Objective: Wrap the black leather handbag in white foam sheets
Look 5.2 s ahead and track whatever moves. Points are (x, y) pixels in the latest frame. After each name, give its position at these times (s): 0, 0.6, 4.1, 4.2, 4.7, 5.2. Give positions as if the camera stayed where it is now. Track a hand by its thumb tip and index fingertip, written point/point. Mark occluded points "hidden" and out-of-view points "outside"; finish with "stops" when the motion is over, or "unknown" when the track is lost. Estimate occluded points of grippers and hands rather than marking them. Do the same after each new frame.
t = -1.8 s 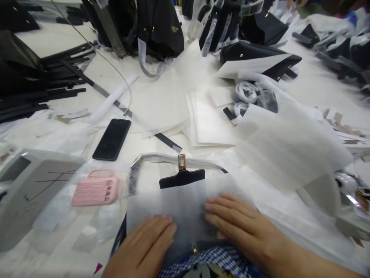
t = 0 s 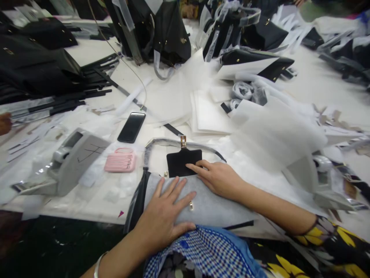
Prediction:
black leather handbag: (186, 196) (186, 196) hidden (188, 204) (187, 201) (185, 200)
thin white foam sheet: (191, 202) (188, 226) hidden (190, 256) (170, 247) (170, 247)
right hand: (201, 176)/(188, 165) (202, 214)/(194, 183) unknown

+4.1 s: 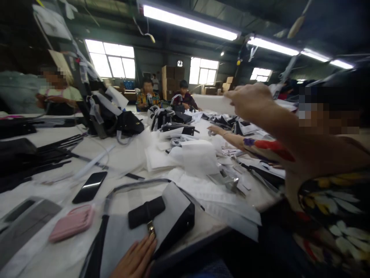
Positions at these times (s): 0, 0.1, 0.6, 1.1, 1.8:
thin white foam sheet: hidden (144, 230) (128, 228) stops
folded white foam strip: (214, 103) (186, 123) (145, 235) (142, 231) (148, 232)
right hand: (226, 104)/(231, 106) (206, 122)/(204, 124) (168, 223)/(149, 225) (162, 236)/(145, 224) (171, 234)/(150, 238)

